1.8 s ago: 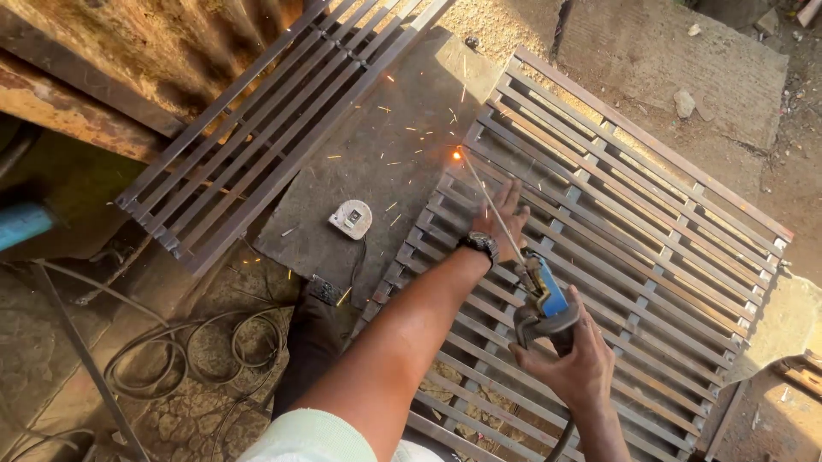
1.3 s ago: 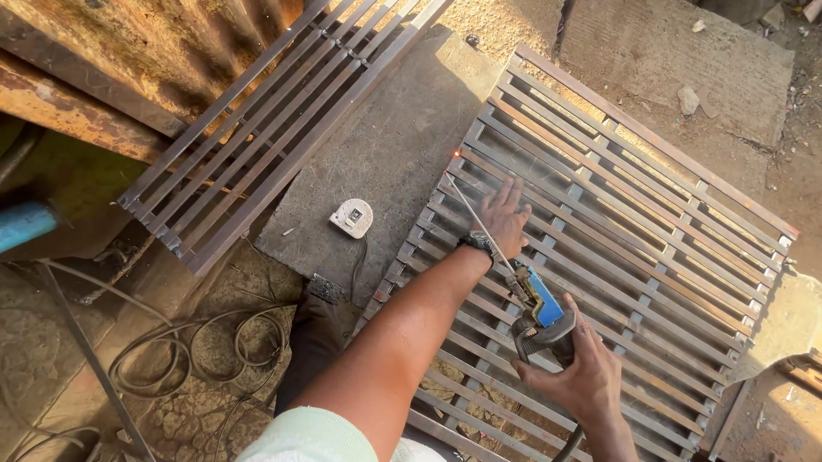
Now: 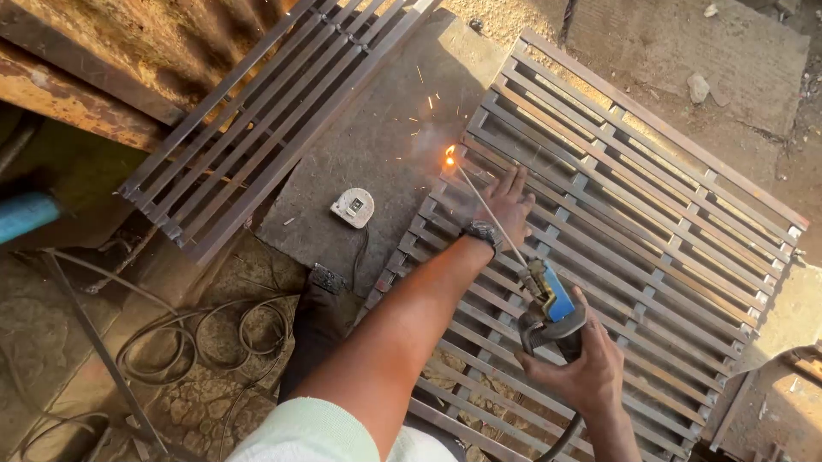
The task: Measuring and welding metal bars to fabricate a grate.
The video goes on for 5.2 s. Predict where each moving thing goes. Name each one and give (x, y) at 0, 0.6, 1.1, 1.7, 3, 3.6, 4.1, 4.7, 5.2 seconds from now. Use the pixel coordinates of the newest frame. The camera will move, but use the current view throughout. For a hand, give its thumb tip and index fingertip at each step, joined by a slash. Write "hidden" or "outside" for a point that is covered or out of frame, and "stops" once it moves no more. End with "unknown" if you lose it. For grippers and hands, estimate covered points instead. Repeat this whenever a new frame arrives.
welding electrode holder with rod: (555, 312) (545, 315) (544, 314) (539, 316) (546, 339) (530, 349) (546, 381) stops
white tape measure: (355, 207) (355, 207) (355, 207) (355, 207) (355, 207) (338, 228) (382, 364) (373, 408) (392, 450)
left hand: (527, 232)/(531, 195) (526, 230)/(530, 194) (526, 231)/(529, 196) (522, 232)/(527, 198) (452, 218)/(451, 194) (330, 247)/(354, 214) (369, 320)/(410, 327) (473, 159)/(496, 149) (537, 217)/(544, 213)
right hand: (521, 354)/(577, 287) (521, 370)/(570, 294) (515, 368)/(570, 293) (512, 370)/(566, 298) (523, 360)/(580, 364) (493, 365)/(551, 381) (367, 351)/(393, 343) (355, 403)/(377, 394) (367, 449)/(385, 443)

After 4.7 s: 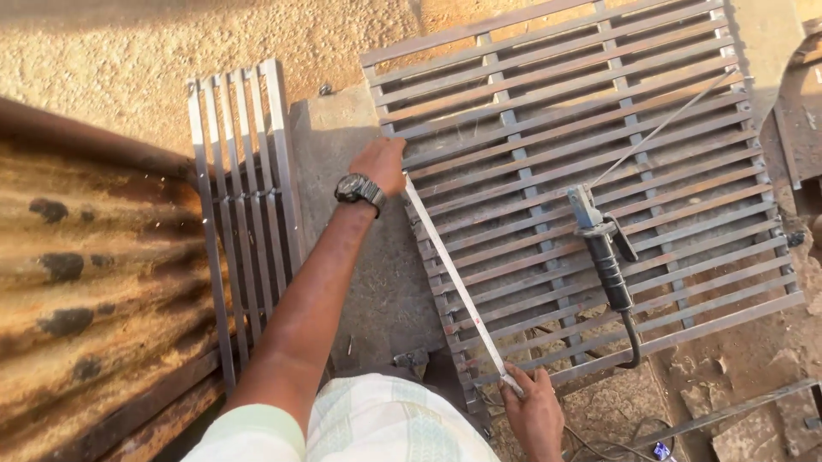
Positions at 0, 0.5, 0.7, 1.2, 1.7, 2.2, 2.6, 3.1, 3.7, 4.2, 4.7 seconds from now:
white tape measure: (514, 384) (553, 391) (532, 392) (513, 368) (503, 365) (503, 372) (502, 355) (496, 349) stops
left hand: (397, 168)/(403, 144) (479, 148)/(481, 140) (490, 137)/(492, 129) (500, 130)/(496, 128) (500, 127)/(494, 126) (491, 131)/(490, 131) (504, 137)/(499, 133) (500, 136)/(497, 127) stops
right hand: (502, 386)/(509, 365) (541, 398)/(548, 381) (520, 391)/(526, 374) (502, 368)/(510, 352) (489, 364)/(497, 350) (490, 370)/(496, 355) (489, 354)/(495, 340) (484, 349)/(490, 336) stops

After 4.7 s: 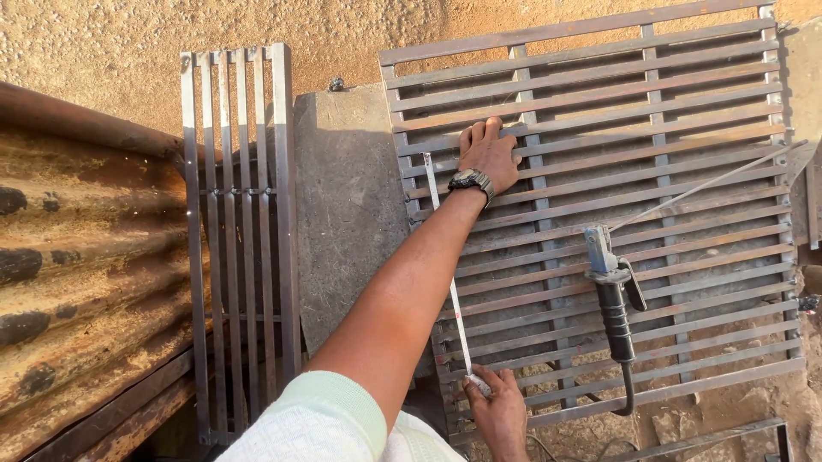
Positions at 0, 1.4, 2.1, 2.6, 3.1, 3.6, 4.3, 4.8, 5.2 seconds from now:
welding electrode holder with rod: (610, 289) (610, 289) (610, 289) (610, 289) (610, 289) (610, 289) (626, 290) (715, 356) (536, 257)
white tape measure: (478, 384) (459, 363) (460, 363) (459, 364) (423, 362) hidden hidden (353, 302) (353, 302)
right hand: (465, 381)/(474, 367) (446, 361)/(455, 348) (446, 362)/(454, 348) (447, 362)/(455, 349) (405, 362)/(411, 334) (417, 341)/(408, 313) (610, 315)/(646, 296) (716, 334)/(714, 301) (501, 300)/(533, 263)

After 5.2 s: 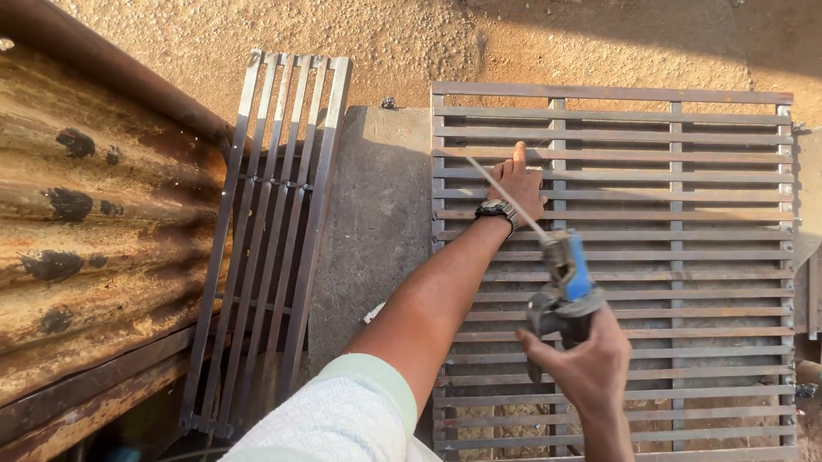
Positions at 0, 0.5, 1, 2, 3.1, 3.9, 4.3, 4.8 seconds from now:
welding electrode holder with rod: (569, 295) (532, 281) (531, 280) (528, 276) (539, 297) (535, 293) (536, 292) (552, 304)
right hand: (530, 331)/(564, 301) (498, 320)/(545, 265) (495, 318)/(543, 264) (492, 316)/(540, 259) (503, 340)/(551, 281) (502, 336)/(548, 275) (501, 336)/(546, 275) (514, 347)/(550, 306)

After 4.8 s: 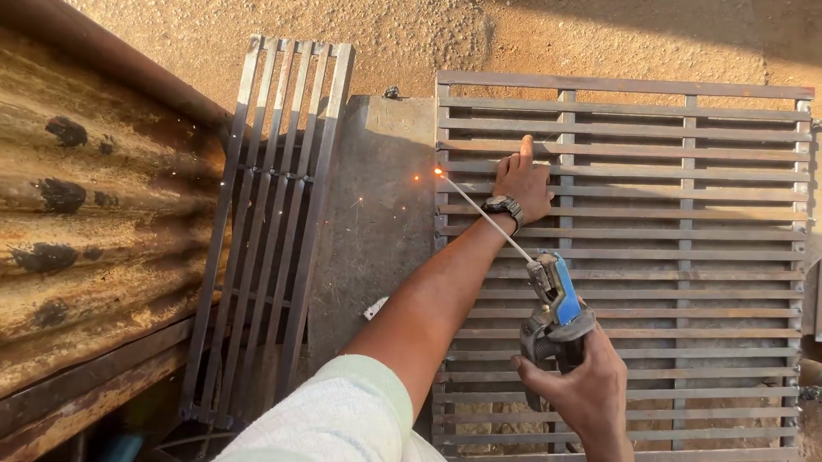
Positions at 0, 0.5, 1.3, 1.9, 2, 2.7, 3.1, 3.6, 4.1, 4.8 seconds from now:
welding electrode holder with rod: (560, 314) (554, 311) (551, 308) (550, 309) (549, 308) (664, 317) (595, 300) (598, 314) stops
white tape measure: (376, 309) (376, 309) (376, 309) (376, 309) (376, 309) (376, 309) (376, 309) (380, 317) (463, 408) (472, 400)
left hand: (551, 198)/(544, 179) (551, 196)/(543, 178) (552, 196)/(544, 175) (552, 197)/(544, 177) (552, 196)/(548, 174) (545, 193)/(538, 175) (495, 215)/(495, 193) (389, 351)/(396, 311) outside/(479, 424) (461, 235)/(476, 215)
right hand: (520, 357)/(557, 316) (518, 362)/(557, 305) (516, 358)/(557, 296) (514, 358)/(559, 295) (512, 356)/(555, 297) (638, 327)/(659, 311) (579, 312)/(629, 297) (523, 345)/(572, 325) (458, 421)/(466, 394) (464, 411)/(475, 391)

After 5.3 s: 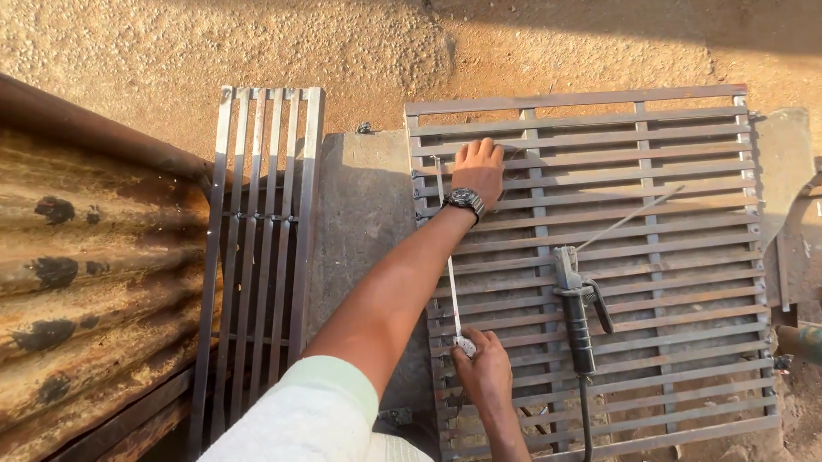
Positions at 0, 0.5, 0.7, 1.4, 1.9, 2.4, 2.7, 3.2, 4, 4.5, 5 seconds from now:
welding electrode holder with rod: (574, 307) (574, 307) (574, 307) (574, 307) (574, 307) (574, 307) (574, 307) (574, 307) (574, 307) (577, 307) (630, 357)
white tape measure: (465, 346) (461, 350) (461, 352) (465, 336) (462, 333) (462, 332) (462, 328) (462, 308) hidden hidden hidden
left hand: (505, 166)/(499, 150) (517, 152)/(508, 141) (515, 148)/(506, 141) (513, 154)/(495, 116) (509, 152)/(494, 120) (509, 153)/(493, 121) (509, 152)/(492, 120) (509, 153)/(491, 120) (510, 152)/(491, 120) (505, 154)/(485, 118) (498, 152)/(477, 116)
right hand: (455, 346)/(465, 329) (451, 345)/(461, 328) (452, 345)/(461, 329) (458, 334)/(468, 317) (454, 328)/(464, 312) (455, 327)/(464, 313) (454, 321)/(462, 305) (446, 302)/(460, 289) (403, 324)/(407, 313) (565, 349)/(600, 318) (617, 384)/(647, 370)

